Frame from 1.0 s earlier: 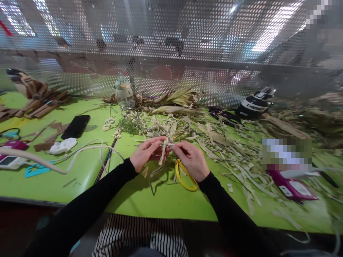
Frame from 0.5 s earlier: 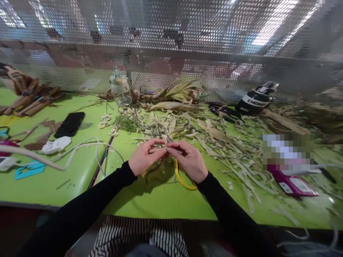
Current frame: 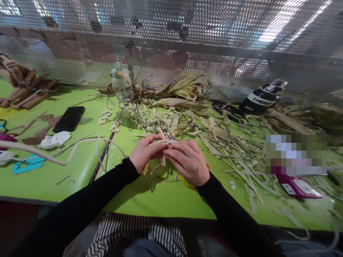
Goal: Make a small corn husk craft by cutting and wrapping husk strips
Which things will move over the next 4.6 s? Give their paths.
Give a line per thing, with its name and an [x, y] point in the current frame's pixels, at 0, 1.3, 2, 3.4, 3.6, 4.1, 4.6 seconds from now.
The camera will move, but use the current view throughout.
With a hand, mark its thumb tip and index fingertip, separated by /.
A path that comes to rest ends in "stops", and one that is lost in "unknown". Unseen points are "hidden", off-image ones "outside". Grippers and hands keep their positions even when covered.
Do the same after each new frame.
small corn husk craft: [163, 145] [165, 152] [167, 149] [170, 151] [170, 149] [167, 155] [168, 159]
left hand: [168, 141]/[164, 139] [173, 159]/[174, 154] [172, 152]/[169, 151] [171, 150]/[169, 159] [171, 150]/[170, 158] [173, 156]/[171, 163] [171, 163]/[175, 161]
right hand: [169, 154]/[163, 151] [169, 151]/[171, 147] [171, 150]/[172, 145] [174, 147]/[173, 146] [175, 147]/[175, 144] [172, 153]/[169, 156] [171, 157]/[174, 157]

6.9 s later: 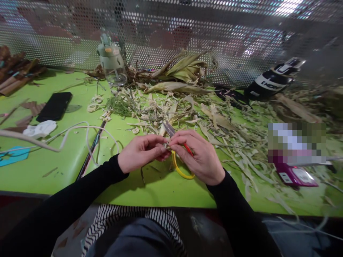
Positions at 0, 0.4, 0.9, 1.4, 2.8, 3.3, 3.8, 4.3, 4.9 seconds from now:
left hand: [170, 149]/[170, 144] [171, 150]/[170, 145] [170, 153]/[172, 146] [172, 147]/[164, 141] [169, 148]/[163, 144] [170, 150]/[164, 148] [171, 150]/[167, 146] [165, 137]/[168, 141] [165, 138]/[166, 141]
right hand: [174, 145]/[171, 146] [173, 145]/[170, 146] [173, 147]/[171, 149] [174, 144]/[172, 146] [172, 145]/[169, 145] [171, 144]/[170, 143] [168, 142]/[166, 140] [168, 142]/[170, 142] [172, 137]/[175, 143]

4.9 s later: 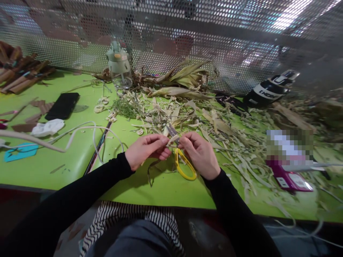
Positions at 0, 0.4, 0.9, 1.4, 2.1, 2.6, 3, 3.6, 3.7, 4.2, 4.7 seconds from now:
small corn husk craft: [168, 143] [165, 144] [168, 140] [168, 138] [167, 149] [168, 154] [169, 148] [174, 148] [173, 146] [169, 150] [169, 145]
left hand: [170, 140]/[170, 143] [168, 138]/[168, 142] [170, 140]/[170, 132] [170, 140]/[170, 135] [172, 152]/[170, 149] [177, 157]/[174, 159] [171, 142]/[166, 145] [172, 148]/[168, 150] [171, 147]/[168, 149] [170, 144]/[165, 146] [172, 148]/[165, 148]
right hand: [177, 139]/[178, 145] [179, 142]/[184, 152] [166, 147]/[169, 154] [173, 144]/[172, 145] [170, 146]/[171, 149] [169, 144]/[171, 146] [173, 143]/[179, 153] [182, 139]/[183, 150] [179, 140]/[178, 147] [169, 149]/[172, 145] [173, 145]/[170, 139]

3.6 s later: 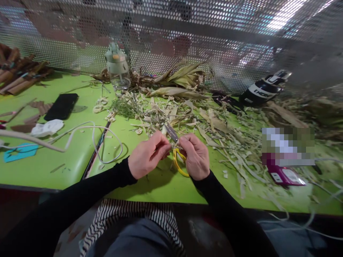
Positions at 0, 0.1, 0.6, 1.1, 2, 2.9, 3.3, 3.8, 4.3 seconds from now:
small corn husk craft: [172, 146] [171, 144] [167, 147] [167, 142] [168, 144] [169, 142] [168, 138] [167, 142] [167, 148]
left hand: [170, 145]/[166, 147] [169, 144]/[166, 147] [168, 141]/[163, 144] [170, 146]/[164, 146] [168, 151]/[163, 150] [165, 144]/[164, 139] [171, 144]/[170, 132] [169, 146]/[168, 143] [170, 149]/[169, 150]
right hand: [180, 136]/[180, 148] [176, 137]/[176, 145] [167, 146]/[170, 143] [171, 142]/[168, 137] [167, 147]/[170, 141] [172, 143]/[173, 145] [174, 145]/[173, 148] [171, 148]/[172, 155] [171, 144]/[172, 148]

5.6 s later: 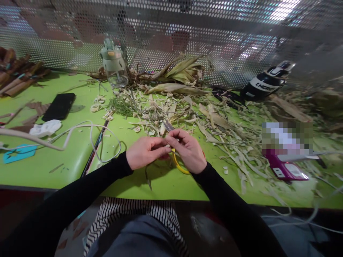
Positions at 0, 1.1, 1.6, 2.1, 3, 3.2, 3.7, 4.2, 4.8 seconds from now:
small corn husk craft: [168, 147] [167, 141] [169, 139] [167, 141] [165, 141] [165, 140] [164, 133] [163, 140] [162, 140]
left hand: [173, 149]/[170, 154] [165, 137]/[160, 144] [167, 139]/[161, 147] [164, 138]/[156, 148] [168, 143]/[166, 142] [166, 140]/[165, 140] [165, 133]/[162, 134] [167, 143]/[161, 144] [168, 142]/[167, 139]
right hand: [168, 136]/[168, 139] [165, 146]/[165, 137] [166, 143]/[165, 137] [168, 141]/[171, 137] [166, 148]/[172, 157] [167, 147]/[173, 155] [174, 131]/[170, 137] [163, 142]/[167, 138] [164, 138]/[169, 139]

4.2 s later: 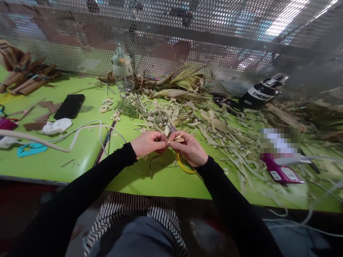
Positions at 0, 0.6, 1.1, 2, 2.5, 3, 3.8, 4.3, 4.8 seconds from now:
small corn husk craft: [169, 141] [167, 141] [169, 141] [173, 146] [178, 150] [179, 146] [179, 147] [177, 144] [173, 132]
left hand: [172, 143]/[167, 145] [174, 143]/[172, 140] [170, 145]/[169, 149] [175, 149]/[169, 152] [179, 156]/[172, 155] [178, 147]/[181, 152] [181, 149]/[180, 158] [178, 149]/[176, 152] [180, 134]/[173, 141]
right hand: [169, 142]/[172, 139] [170, 138]/[174, 140] [168, 148]/[167, 129] [176, 137]/[175, 141] [178, 137]/[178, 143] [173, 155]/[165, 135] [179, 149]/[173, 148] [180, 138]/[181, 139] [175, 134]/[174, 126]

